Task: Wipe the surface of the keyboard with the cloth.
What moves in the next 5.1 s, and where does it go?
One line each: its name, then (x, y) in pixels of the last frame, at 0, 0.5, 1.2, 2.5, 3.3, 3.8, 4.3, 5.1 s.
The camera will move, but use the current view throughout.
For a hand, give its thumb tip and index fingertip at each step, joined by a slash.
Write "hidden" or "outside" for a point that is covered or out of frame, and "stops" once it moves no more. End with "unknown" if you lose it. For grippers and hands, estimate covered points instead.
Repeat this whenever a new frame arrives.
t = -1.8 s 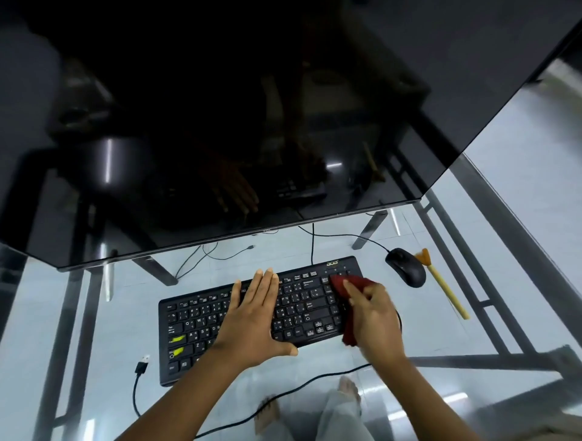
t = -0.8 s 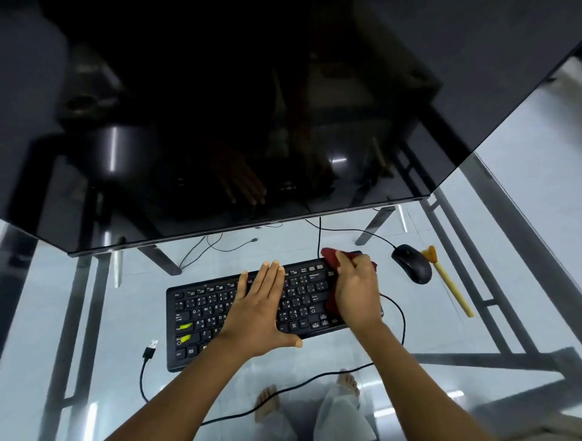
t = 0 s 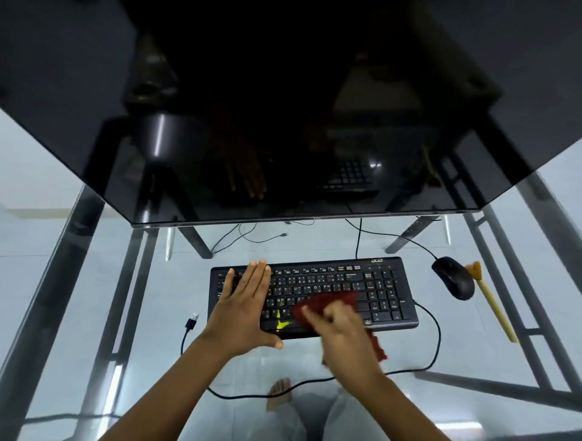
red cloth: (332, 309) (300, 321) (286, 327) (288, 279) (260, 273) (248, 287) (263, 301) (248, 291)
left hand: (288, 338)/(265, 260) (248, 342)/(218, 263) (245, 342)/(217, 265) (247, 340)/(210, 261) (247, 339)/(205, 263) (244, 340)/(204, 266) stops
right hand: (310, 327)/(302, 314) (291, 331)/(281, 328) (265, 311)/(267, 309) (245, 275)/(241, 265) (212, 292)/(230, 291) (210, 325)/(212, 314) (253, 310)/(224, 301) (226, 330)/(212, 315)

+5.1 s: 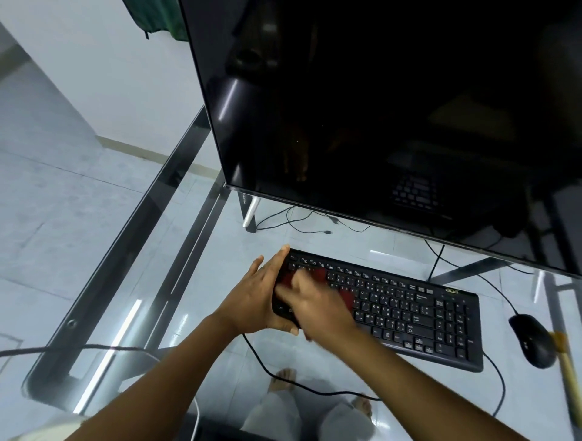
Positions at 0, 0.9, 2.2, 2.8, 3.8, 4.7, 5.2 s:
red cloth: (318, 282) (336, 320) (347, 292) (389, 290) (472, 321) (454, 315) (430, 306)
left hand: (303, 330)/(285, 244) (297, 340)/(287, 249) (303, 332)/(290, 250) (352, 296)/(343, 255) (362, 304)/(354, 265) stops
right hand: (289, 312)/(279, 293) (322, 333)/(321, 326) (355, 261)/(348, 251) (362, 300)/(345, 277) (453, 298)/(465, 298) (415, 292)/(420, 299) (412, 306)/(412, 306)

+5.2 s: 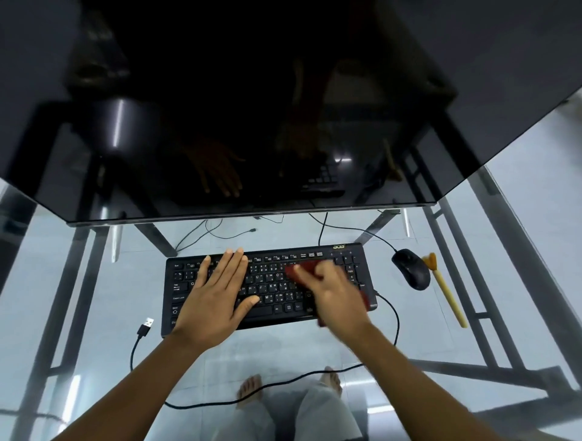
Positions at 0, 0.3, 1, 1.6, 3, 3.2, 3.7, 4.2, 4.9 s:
red cloth: (314, 275) (329, 272) (344, 287) (315, 259) (200, 281) (227, 288) (227, 312) (212, 305) (217, 308)
left hand: (255, 294)/(244, 258) (256, 293)/(243, 257) (256, 293)/(244, 257) (256, 295)/(244, 258) (199, 333)/(158, 252) (199, 334)/(157, 254) (193, 345)/(164, 258) (202, 329)/(161, 253) (201, 328)/(162, 254)
right hand: (296, 282)/(301, 280) (311, 277)/(321, 279) (319, 305)/(332, 302) (305, 250)/(308, 249) (178, 274)/(179, 272) (153, 313)/(163, 312) (242, 341)/(205, 331) (186, 283)/(177, 278) (185, 273)/(204, 276)

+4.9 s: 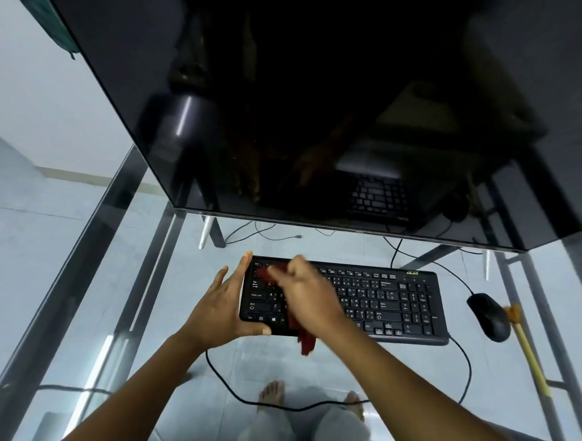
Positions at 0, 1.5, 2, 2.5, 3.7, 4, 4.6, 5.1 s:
red cloth: (296, 314) (329, 290) (316, 302) (401, 311) (405, 315) (424, 335) (374, 297) (361, 292)
left hand: (277, 330)/(250, 250) (276, 341)/(252, 252) (291, 312)/(275, 263) (332, 304)/(325, 272) (335, 306)/(325, 273) (336, 307)/(327, 273) (334, 310)/(326, 274) (286, 327)/(256, 248)
right hand: (271, 274)/(286, 280) (286, 269)/(273, 264) (297, 310)/(297, 306) (398, 262)/(408, 279) (390, 309)/(405, 314) (421, 298)/(432, 314) (360, 284)/(375, 290) (341, 288)/(358, 297)

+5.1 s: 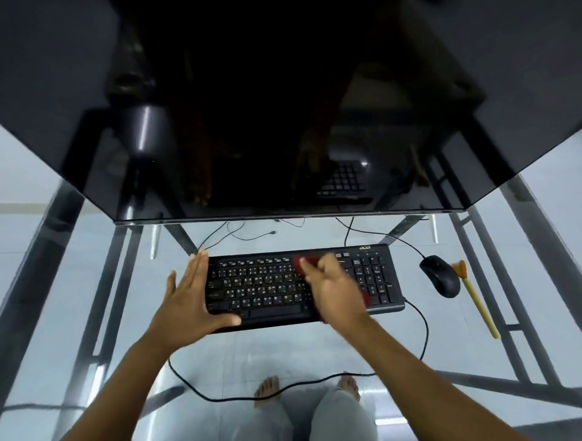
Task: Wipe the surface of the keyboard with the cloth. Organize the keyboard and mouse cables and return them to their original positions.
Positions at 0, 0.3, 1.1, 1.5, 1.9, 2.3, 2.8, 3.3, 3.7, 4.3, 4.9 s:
red cloth: (318, 275) (287, 278) (251, 290) (262, 294) (351, 294) (509, 303) (506, 299) stops
black keyboard: (300, 287) (300, 287) (300, 287) (300, 287) (300, 287) (300, 287) (300, 287) (300, 287) (300, 287) (283, 265) (266, 243)
left hand: (243, 320)/(206, 249) (236, 329)/(206, 250) (225, 289)/(205, 254) (246, 255)/(254, 261) (373, 264)/(376, 264) (513, 282)/(512, 285) (500, 263)/(496, 258) (412, 256)/(399, 226) (308, 275)/(268, 244) (236, 301)/(186, 263) (221, 267)/(178, 242)
right hand: (293, 274)/(311, 279) (254, 274)/(266, 268) (232, 283)/(226, 268) (250, 294)/(249, 263) (359, 300)/(353, 277) (569, 301)/(568, 304) (532, 270)/(530, 270) (466, 269)/(467, 249) (372, 283)/(389, 245) (343, 297)/(370, 250) (325, 263)/(349, 232)

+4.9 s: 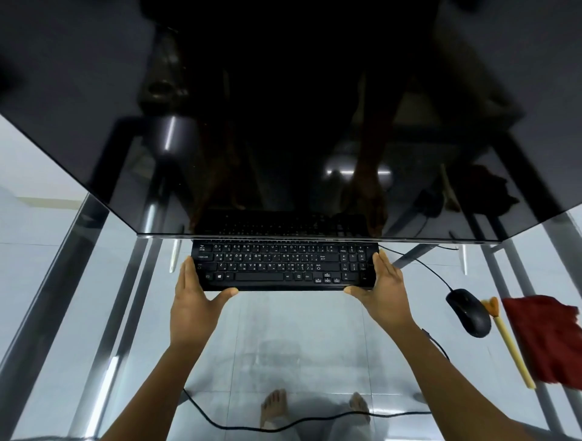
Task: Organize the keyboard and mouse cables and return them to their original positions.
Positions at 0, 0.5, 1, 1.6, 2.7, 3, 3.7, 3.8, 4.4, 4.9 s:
black wired mouse: (468, 312) (468, 312) (452, 284) (438, 258) (436, 266) (436, 266) (436, 266) (436, 266) (436, 266) hidden
black USB cable: (309, 419) (309, 419) (309, 419) (309, 419) (322, 390) (319, 372) (383, 260) (389, 242) (309, 168) (282, 149)
left hand: (237, 287)/(197, 258) (260, 288)/(216, 254) (341, 303)/(328, 271) (350, 303)/(339, 272) (198, 349)/(188, 338) (203, 302)/(196, 309) (333, 225)/(336, 292) (348, 206)/(395, 260) (320, 218)/(337, 288) outside
right hand: (344, 289)/(371, 256) (406, 286)/(424, 267) (448, 295)/(454, 278) (434, 263)/(449, 250) (223, 316)/(222, 290) (197, 338)/(198, 311) (389, 216)/(364, 229) (419, 201)/(382, 219) (418, 196)/(397, 220) (349, 228)/(323, 234)

